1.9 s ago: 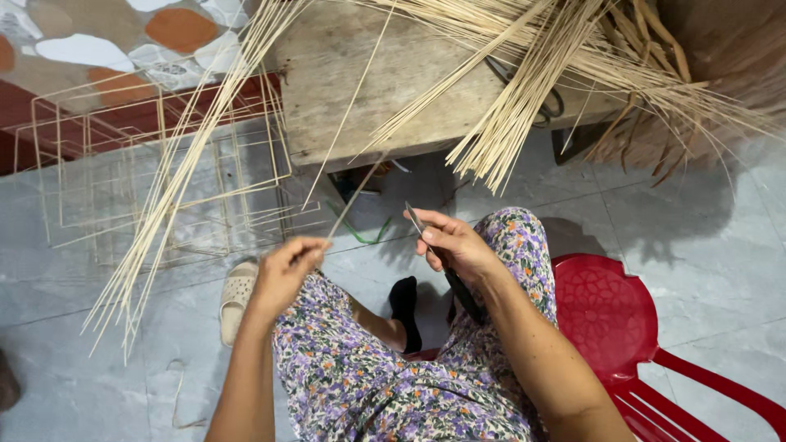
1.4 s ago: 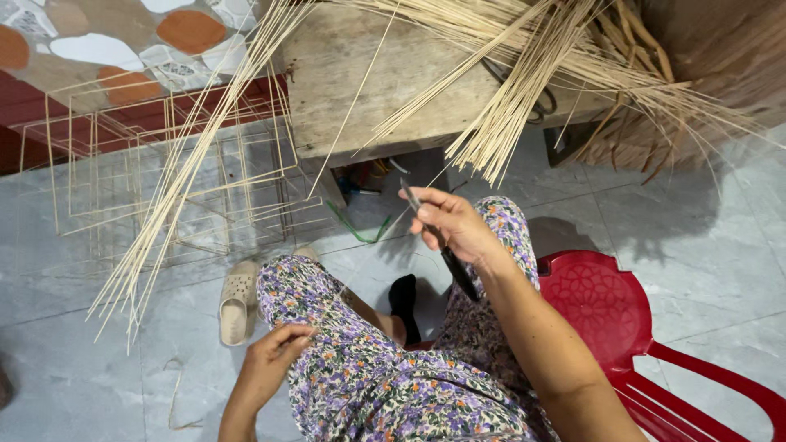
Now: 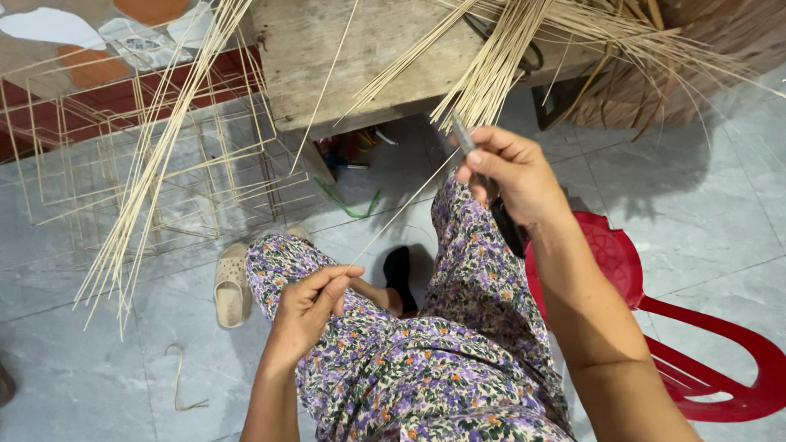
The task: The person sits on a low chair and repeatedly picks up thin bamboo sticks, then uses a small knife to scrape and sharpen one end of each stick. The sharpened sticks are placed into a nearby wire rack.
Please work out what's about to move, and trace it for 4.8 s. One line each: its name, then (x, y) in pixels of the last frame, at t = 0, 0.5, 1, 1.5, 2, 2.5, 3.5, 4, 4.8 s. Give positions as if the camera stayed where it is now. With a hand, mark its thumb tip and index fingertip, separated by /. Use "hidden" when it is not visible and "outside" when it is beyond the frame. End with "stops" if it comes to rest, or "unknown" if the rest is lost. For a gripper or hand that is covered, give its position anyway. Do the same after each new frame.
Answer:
small knife with black handle: (486, 184) (519, 154) (432, 224) (491, 161) (425, 234) (483, 176) (471, 169) (431, 227) (425, 227)
thin bamboo stick: (414, 196) (390, 180) (395, 200) (380, 180) (404, 185) (406, 193) (404, 185) (419, 166) (416, 167)
left hand: (347, 281)/(359, 270) (328, 280)/(342, 269) (355, 265)/(367, 256) (339, 272)/(349, 254) (363, 259)/(376, 248) (348, 272)/(361, 262) (347, 258)/(358, 247) (375, 226)/(383, 218) (375, 220)/(383, 210)
right hand: (471, 155)/(457, 140) (508, 113)/(500, 81) (411, 205)/(395, 190) (478, 123)/(466, 99) (405, 221)/(388, 201) (468, 138)/(455, 124) (455, 138)/(443, 119) (408, 212)/(389, 189) (407, 210)/(388, 184)

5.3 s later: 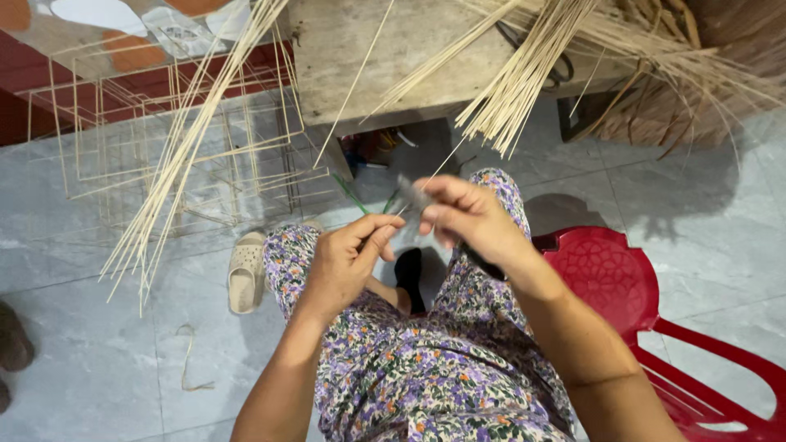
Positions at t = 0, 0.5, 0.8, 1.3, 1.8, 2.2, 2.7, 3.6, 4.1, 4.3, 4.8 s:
small knife with black handle: (450, 228) (470, 210) (453, 222) (473, 199) (435, 241) (475, 189) (472, 201) (458, 209) (468, 191) (431, 230) (437, 221)
thin bamboo stick: (442, 165) (431, 175) (435, 176) (433, 173) (433, 181) (433, 174) (433, 169) (437, 165) (432, 162) stops
right hand: (430, 212)/(416, 190) (455, 192)/(440, 159) (432, 208)/(415, 179) (455, 175)/(443, 157) (418, 231)/(398, 206) (458, 164)/(444, 147) (450, 181)/(438, 152) (436, 193)/(422, 169) (448, 172)/(439, 143) (416, 217)/(399, 191) (419, 206)/(403, 187)

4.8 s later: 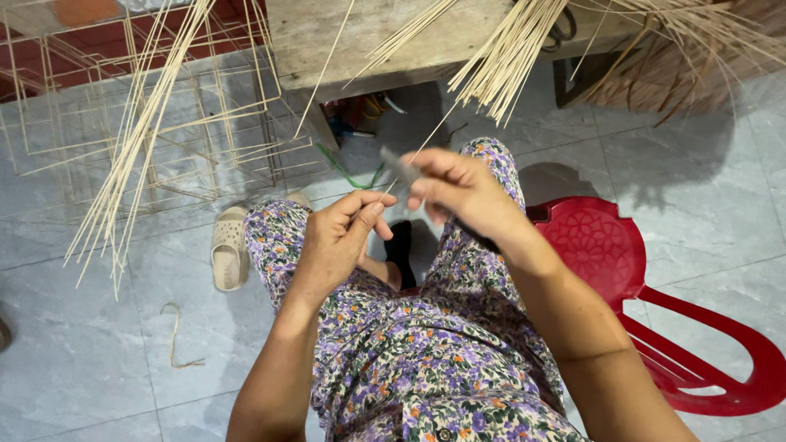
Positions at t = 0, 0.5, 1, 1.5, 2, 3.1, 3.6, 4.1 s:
small knife with black handle: (437, 200) (438, 202) (431, 204) (431, 205) (435, 200) (436, 207) (449, 192) (457, 188)
thin bamboo stick: (431, 135) (432, 141) (431, 140) (428, 135) (424, 112) (171, 76) hidden hidden
left hand: (378, 208)/(391, 201) (383, 203)/(395, 195) (380, 199)/(387, 196) (374, 200)/(378, 193) (380, 218)/(372, 189) (127, 180)/(123, 168) (202, 121)/(200, 104) (388, 68)/(379, 45)
right hand: (418, 185)/(401, 165) (422, 183)/(405, 158) (413, 188)/(396, 166) (409, 189)/(394, 165) (410, 177)/(396, 155) (408, 179)/(397, 167) (429, 154)/(418, 146) (439, 150)/(430, 143)

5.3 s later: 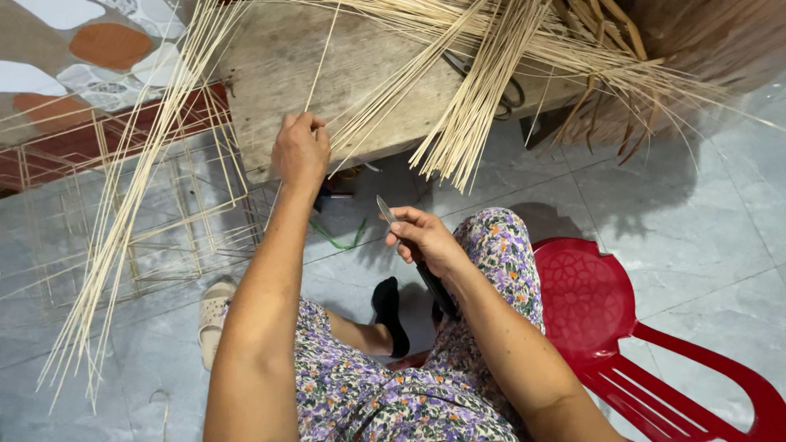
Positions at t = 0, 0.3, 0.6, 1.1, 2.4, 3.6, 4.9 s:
small knife with black handle: (418, 259) (417, 255) (412, 255) (410, 237) (400, 274) (397, 287) (390, 295)
thin bamboo stick: (375, 86) (355, 91) (339, 172) (354, 235) (370, 235) (375, 238) (372, 250)
left hand: (321, 129)/(321, 126) (306, 138)/(306, 138) (291, 229)/(295, 225) (246, 359)/(250, 350) (329, 302)/(340, 283) (326, 320)/(337, 304) (325, 319)/(335, 304)
right hand: (394, 224)/(385, 216) (396, 222)/(386, 212) (390, 226)/(378, 204) (388, 205)/(374, 189) (379, 257)/(362, 233) (377, 282)/(355, 253) (374, 288)/(355, 266)

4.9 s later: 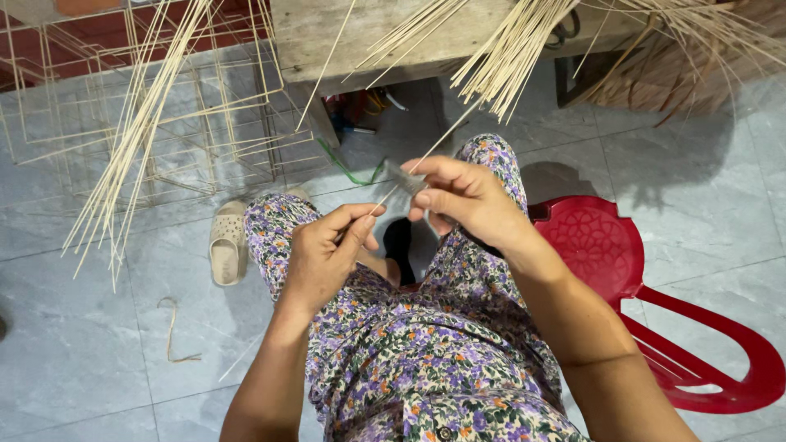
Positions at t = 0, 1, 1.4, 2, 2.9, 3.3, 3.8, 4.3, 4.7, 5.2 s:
small knife with black handle: (437, 204) (467, 193) (544, 133) (440, 216) (465, 194) (476, 178) (464, 198) (474, 185) (460, 207) (470, 198)
thin bamboo stick: (425, 156) (444, 149) (444, 150) (445, 150) (440, 148) (437, 149) (444, 150) (438, 150) (444, 146) (455, 145)
left hand: (370, 220)/(380, 209) (384, 216)/(399, 210) (373, 222)/(386, 216) (394, 207)/(399, 209) (385, 204)/(391, 192) (384, 203)/(389, 191) (394, 205)/(400, 188) (390, 203)/(394, 189) (397, 207)/(410, 204) (399, 204)/(410, 197)
right hand: (423, 194)/(405, 172) (452, 173)/(436, 152) (545, 84)/(540, 55) (421, 202)/(402, 180) (446, 175)/(430, 148) (460, 151)/(448, 131) (446, 179)/(431, 153) (458, 157)/(447, 136) (446, 192)/(426, 163) (455, 176)/(439, 140)

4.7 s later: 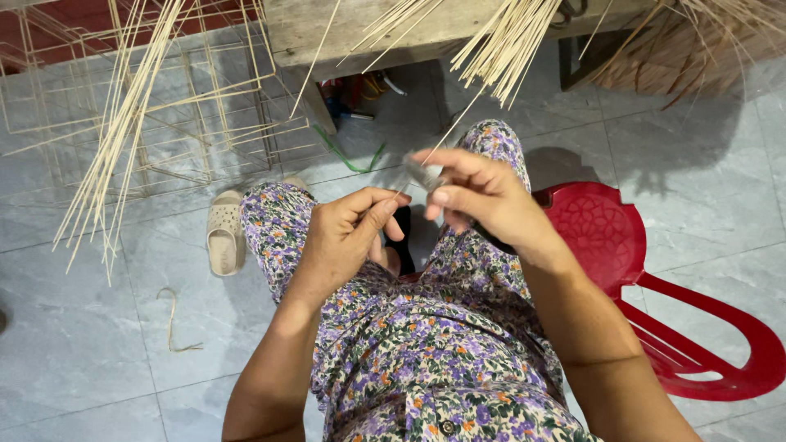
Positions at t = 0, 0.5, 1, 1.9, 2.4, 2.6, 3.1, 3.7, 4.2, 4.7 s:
small knife with black handle: (457, 204) (468, 195) (450, 203) (455, 193) (490, 163) (455, 199) (453, 204) (483, 166) (480, 170) (462, 182)
left hand: (393, 204)/(407, 201) (395, 201)/(407, 193) (388, 204)/(396, 197) (387, 204)/(394, 195) (388, 201)/(397, 191) (395, 203)/(404, 189) (394, 203)/(403, 195) (387, 208)/(396, 194) (387, 208)/(395, 195) (388, 197)/(394, 187)
right hand: (443, 189)/(423, 160) (452, 173)/(436, 136) (432, 191)/(414, 161) (440, 178)/(424, 145) (470, 139)/(461, 104) (438, 178)/(423, 146) (432, 188)/(416, 163) (460, 144)/(447, 115) (459, 137)/(446, 111) (442, 168)/(424, 135)

